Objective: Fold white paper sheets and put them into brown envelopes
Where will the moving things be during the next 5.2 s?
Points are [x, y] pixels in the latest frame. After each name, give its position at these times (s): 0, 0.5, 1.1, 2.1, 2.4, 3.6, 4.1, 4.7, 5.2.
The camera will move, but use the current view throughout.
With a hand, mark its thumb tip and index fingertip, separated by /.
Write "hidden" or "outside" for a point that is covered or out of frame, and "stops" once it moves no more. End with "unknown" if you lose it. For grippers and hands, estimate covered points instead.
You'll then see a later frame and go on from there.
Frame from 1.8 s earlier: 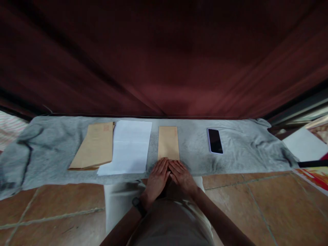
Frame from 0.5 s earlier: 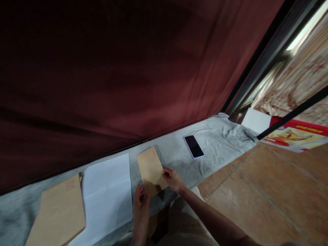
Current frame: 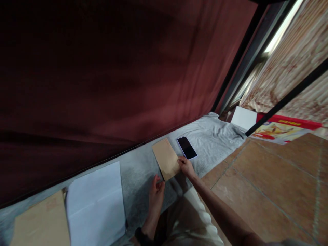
brown envelope: [167, 159] [170, 158] [173, 157] [174, 158] stops
white paper sheet: [96, 207] [96, 207] [96, 207] [96, 207] [96, 207] [96, 207] [96, 213] [122, 192] [145, 183]
left hand: [162, 182]/[158, 175] [168, 173]/[165, 164] [172, 170]/[170, 162] [172, 173]/[172, 167] [139, 207]/[128, 197] [123, 234]/[112, 224] [125, 230]/[113, 222] [117, 234]/[102, 225] [148, 215]/[143, 201]
right hand: [178, 160]/[174, 161] [184, 162]/[182, 158] [186, 155]/[190, 144] [181, 174]/[177, 166] [176, 177]/[171, 169] [122, 201]/[119, 200] [125, 201]/[120, 198] [144, 183]/[144, 187] [164, 176]/[164, 179]

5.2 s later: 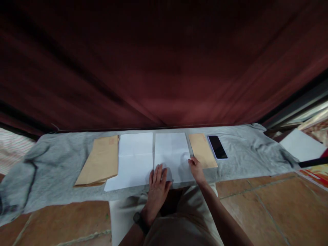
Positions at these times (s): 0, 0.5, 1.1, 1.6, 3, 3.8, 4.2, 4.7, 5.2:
left hand: [169, 181]/[168, 169] [170, 181]/[170, 171] [177, 158]/[171, 148] [171, 165]/[167, 154] [173, 176]/[172, 164] [171, 177]/[166, 164] [161, 161]/[157, 153] [175, 180]/[173, 166] [176, 171]/[172, 158]
right hand: [189, 160]/[187, 162] [188, 160]/[187, 153] [177, 165]/[177, 155] [174, 158]/[173, 150] [168, 144]/[165, 138] [176, 157]/[174, 149] [178, 162]/[175, 154] [178, 170]/[175, 161] [182, 180]/[178, 169]

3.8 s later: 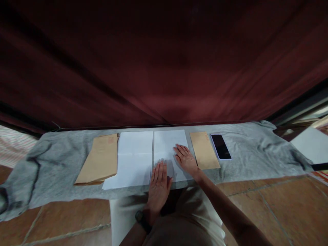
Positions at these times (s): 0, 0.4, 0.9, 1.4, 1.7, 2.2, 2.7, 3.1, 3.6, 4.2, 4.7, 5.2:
white paper sheet: [172, 155] [172, 155] [172, 155] [172, 155] [172, 155] [172, 155] [172, 155] [172, 155] [172, 154] [171, 152] [171, 150] [171, 148]
left hand: [170, 177]/[166, 164] [161, 161]/[156, 153] [175, 180]/[173, 166] [176, 171]/[172, 158] [173, 160]/[168, 149] [169, 184]/[172, 172] [168, 181]/[175, 170] [168, 181]/[176, 176] [155, 171]/[156, 171] [157, 158]/[154, 165] [157, 154]/[155, 158] [157, 149]/[153, 151]
right hand: [177, 157]/[174, 149] [178, 162]/[175, 153] [178, 171]/[175, 161] [182, 181]/[178, 169] [181, 184]/[177, 172] [186, 181]/[182, 171] [181, 183]/[177, 170] [188, 180]/[180, 173] [192, 168]/[190, 168] [190, 158]/[188, 162] [188, 154]/[188, 156] [187, 149]/[188, 151]

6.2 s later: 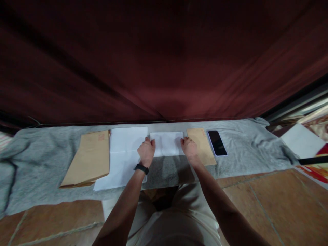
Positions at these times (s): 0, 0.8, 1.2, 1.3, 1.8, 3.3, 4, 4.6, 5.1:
left hand: [153, 141]/[148, 142] [153, 141]/[149, 140] [161, 145]/[158, 140] [167, 149]/[165, 141] [169, 153]/[166, 144] [163, 152]/[158, 143] [164, 145]/[157, 136] [162, 151]/[158, 141] [163, 150]/[158, 141]
right hand: [182, 140]/[185, 142] [182, 140]/[185, 141] [182, 139]/[185, 140] [182, 139]/[185, 140] [182, 139]/[185, 140] [175, 151]/[176, 142] [175, 151]/[176, 142] [164, 144]/[163, 137] [175, 141]/[177, 133]

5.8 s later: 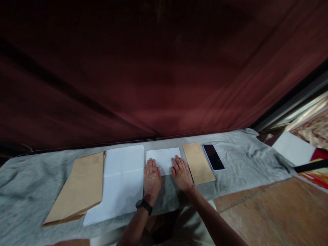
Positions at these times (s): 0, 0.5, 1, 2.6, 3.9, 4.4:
white paper sheet: [163, 162] [163, 162] [163, 161] [171, 175] [166, 174] [166, 174]
left hand: [157, 169]/[154, 161] [160, 162]/[154, 153] [165, 177]/[162, 166] [163, 186]/[158, 177] [173, 209]/[172, 192] [177, 210]/[172, 191]
right hand: [173, 168]/[172, 159] [173, 169]/[173, 159] [178, 157]/[179, 152] [170, 193]/[171, 196] [158, 179]/[152, 172] [156, 171]/[152, 163]

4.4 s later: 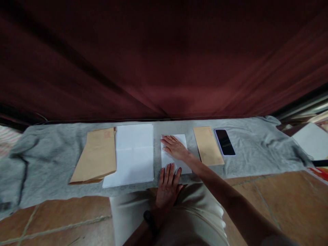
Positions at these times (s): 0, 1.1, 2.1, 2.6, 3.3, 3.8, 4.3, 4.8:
left hand: [183, 185]/[180, 169] [178, 152]/[171, 141] [176, 172]/[175, 160] [176, 174]/[175, 160] [174, 181]/[171, 167] [179, 155]/[176, 145] [169, 178]/[169, 167] [167, 178]/[177, 169]
right hand: [164, 149]/[161, 142] [183, 165]/[181, 154] [173, 151]/[172, 143] [179, 165]/[178, 155] [185, 176]/[186, 163] [185, 177]/[186, 164] [186, 176]/[186, 164] [183, 176]/[179, 167]

